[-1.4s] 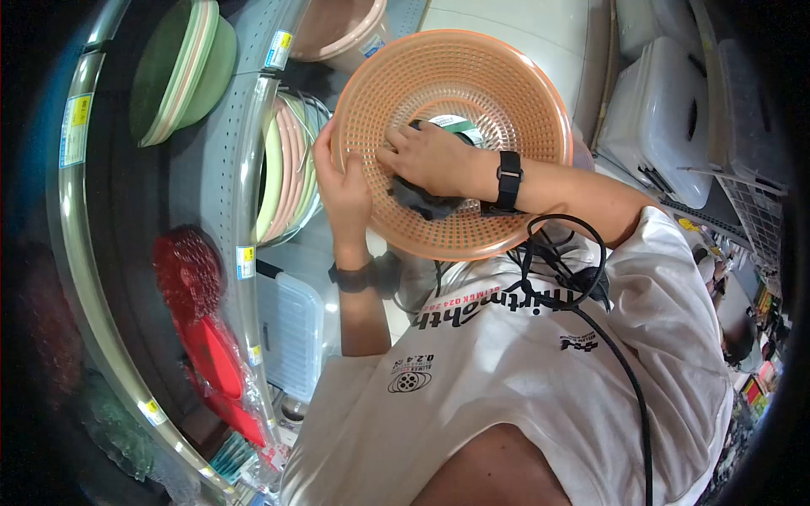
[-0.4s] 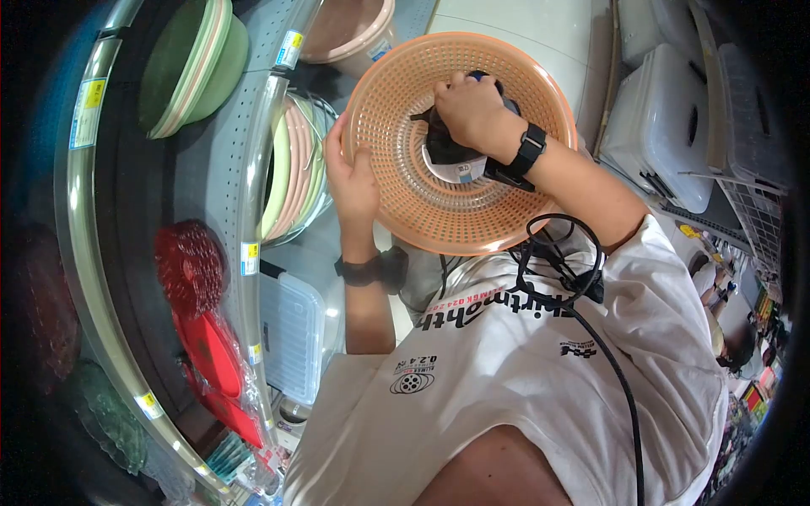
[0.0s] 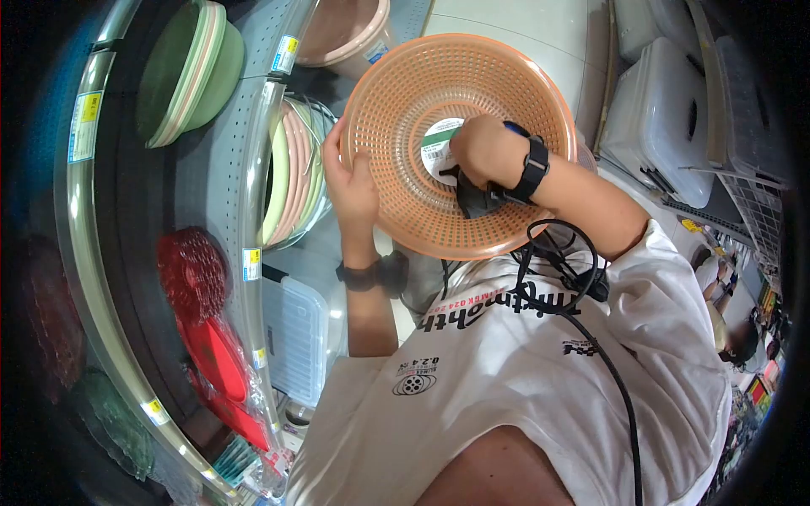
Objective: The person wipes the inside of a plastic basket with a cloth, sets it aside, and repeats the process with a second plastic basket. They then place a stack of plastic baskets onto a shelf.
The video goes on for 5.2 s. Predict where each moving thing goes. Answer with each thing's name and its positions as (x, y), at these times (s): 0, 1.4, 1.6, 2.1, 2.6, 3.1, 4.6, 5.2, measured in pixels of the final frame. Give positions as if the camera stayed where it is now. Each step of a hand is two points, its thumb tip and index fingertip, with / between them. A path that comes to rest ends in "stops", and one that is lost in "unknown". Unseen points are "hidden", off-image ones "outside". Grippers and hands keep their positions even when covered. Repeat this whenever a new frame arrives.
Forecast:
gray and blue cloth: (478, 186) (443, 138) (446, 145) (440, 186) (424, 130) (473, 189) (521, 173) (558, 120)
right hand: (483, 174)/(478, 163) (446, 159)/(443, 110) (454, 153)/(446, 116) (452, 176)/(436, 157) (438, 123)/(431, 103) (485, 177)/(481, 165) (558, 179)/(531, 135) (583, 133)/(579, 94)

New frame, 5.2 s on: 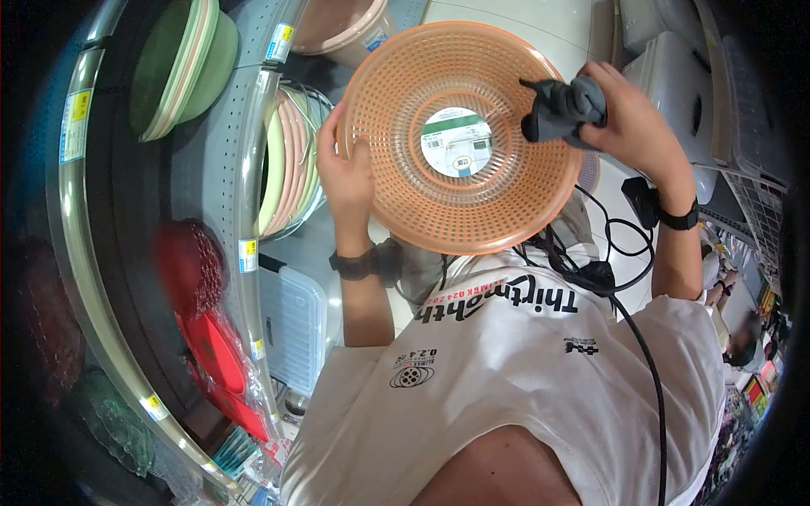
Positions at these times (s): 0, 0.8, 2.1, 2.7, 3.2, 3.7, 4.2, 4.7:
orange plastic basket: (458, 139) (433, 134) (462, 137) (493, 118) (513, 66) (571, 112) (575, 174) (572, 170)
teal-topped stack of plastic baskets: hidden hidden hidden hidden (412, 181) (459, 135) stops
gray and blue cloth: (561, 110) (471, 148) (216, 165) stops
left hand: (363, 136)/(344, 107) (441, 247)/(410, 145) (240, 181)/(194, 194) (346, 126)/(338, 108) (351, 138)/(324, 117) (367, 148)/(337, 113) (366, 137)/(340, 105) (366, 141)/(339, 109)
right hand: (587, 124)/(584, 84) (495, 170)/(481, 122) (569, 114)/(579, 86) (590, 101)/(585, 65) (647, 80)/(636, 65) (590, 158)/(581, 159) (587, 210)/(584, 215) (570, 217)/(570, 223)

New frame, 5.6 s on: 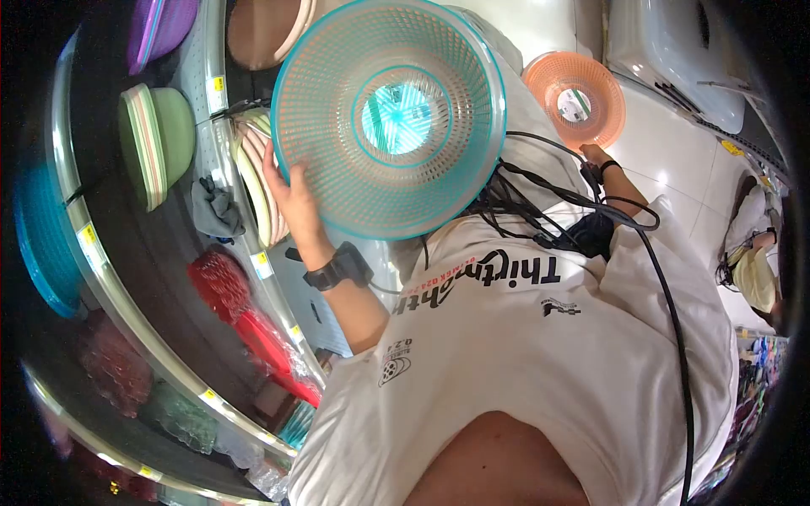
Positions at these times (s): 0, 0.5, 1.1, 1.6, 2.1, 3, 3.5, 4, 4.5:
orange plastic basket: (575, 101) (567, 98) (542, 85) stops
teal-topped stack of plastic baskets: (394, 119) (394, 117) (394, 118) (390, 125) (396, 124) (366, 136) (375, 134) (382, 129) (382, 127)
gray and blue cloth: (216, 209) (216, 209) (216, 209) (216, 209) (205, 206) (390, 133) (392, 145) (396, 130) (362, 113)
left hand: (302, 158)/(276, 139) (298, 155)/(270, 140) (296, 161)/(257, 144) (238, 214)/(224, 214) (209, 214)/(196, 222) (282, 169)/(259, 156) (299, 157)/(277, 143) stops
right hand: (578, 144)/(580, 153) (583, 130)/(587, 140) (560, 52)/(553, 58) (444, 22)/(432, 39) (461, 25)/(454, 41) (432, 22)/outside (405, 145)/(376, 121) (393, 137)/(374, 123) (362, 125)/(347, 110)

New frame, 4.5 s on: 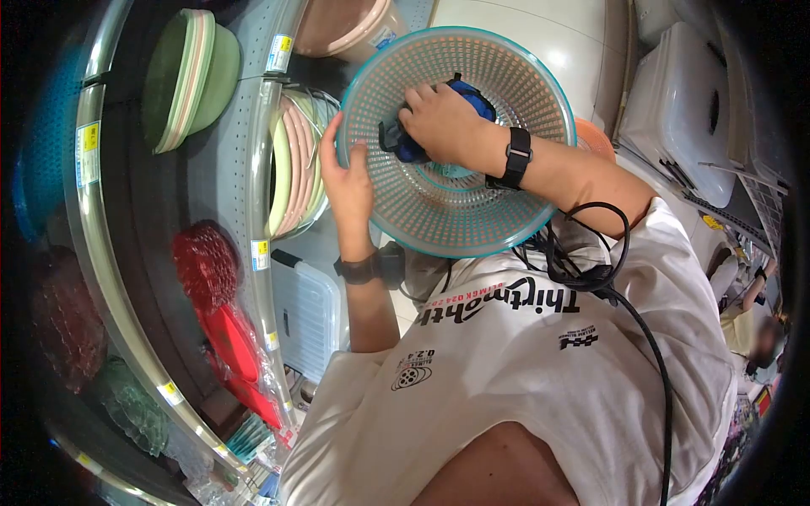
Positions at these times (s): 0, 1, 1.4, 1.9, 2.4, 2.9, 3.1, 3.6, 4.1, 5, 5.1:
gray and blue cloth: (430, 124) (424, 127) (437, 103) (463, 135) (445, 177) (427, 173) (420, 150) (438, 102) (456, 112) (446, 184) (446, 191)
right hand: (426, 136)/(417, 117) (417, 142)/(408, 132) (440, 109)/(436, 96) (457, 143)/(459, 141) (474, 185)/(462, 171) (434, 176)/(417, 159) (423, 157)/(409, 138) (444, 109)/(433, 92) (465, 120)/(464, 109) (475, 195)/(467, 179) (473, 205)/(464, 188)

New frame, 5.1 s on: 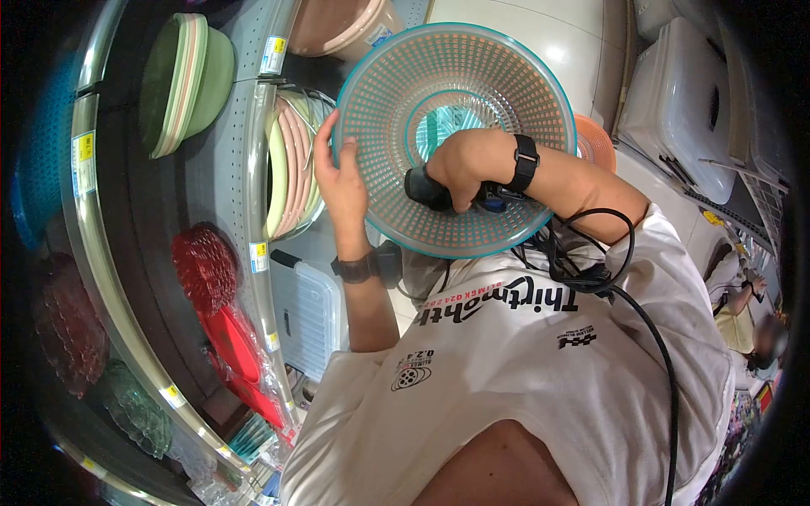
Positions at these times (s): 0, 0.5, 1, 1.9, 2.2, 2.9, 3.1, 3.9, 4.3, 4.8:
gray and blue cloth: (443, 191) (437, 219) (423, 216) (376, 91) (373, 86) (482, 12) (517, 35) (523, 69) (528, 82) (534, 103)
left hand: (351, 138)/(338, 113) (347, 141)/(337, 115) (330, 145)/(334, 115) (351, 148)/(336, 115) (353, 151)/(336, 116) (352, 141)/(335, 110) stops
right hand: (470, 205)/(461, 188) (443, 235)/(436, 221) (426, 229)/(417, 215) (398, 114)/(389, 91) (401, 109)/(393, 87) (522, 35)/(501, 11) (543, 67)/(536, 42) (557, 113)/(543, 86) (558, 130)/(546, 103) (559, 151)/(549, 125)

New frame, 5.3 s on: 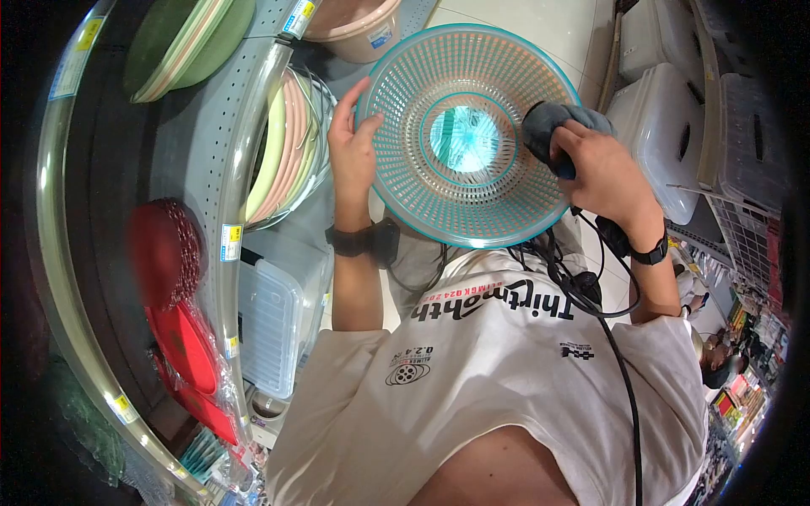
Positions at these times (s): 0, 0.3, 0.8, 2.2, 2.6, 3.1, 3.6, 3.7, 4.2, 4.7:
teal-topped stack of plastic baskets: (470, 137) (469, 137) (468, 137) (435, 142) (405, 145) (453, 138) (474, 127) (474, 128) (478, 131) (485, 130)
gray and blue cloth: (558, 134) (552, 152) (534, 172) (434, 204) (420, 199) (460, 99) (452, 121) (455, 122) (445, 94) (463, 83)
left hand: (380, 117)/(367, 82) (380, 118)/(368, 82) (381, 120)/(368, 84) (369, 128)/(362, 89) (353, 138)/(343, 100) (374, 143)/(355, 98) (391, 94)/(370, 76) (388, 98)/(367, 76) (390, 103)/(368, 77) (395, 103)/(374, 74)
right hand: (573, 176)/(565, 158) (560, 194)/(552, 176) (539, 215)/(531, 197) (459, 233)/(441, 206) (412, 187)/(389, 172) (497, 118)/(485, 104) (460, 156)/(445, 133) (456, 148)/(442, 128) (439, 133)/(433, 103) (460, 107)/(459, 82)

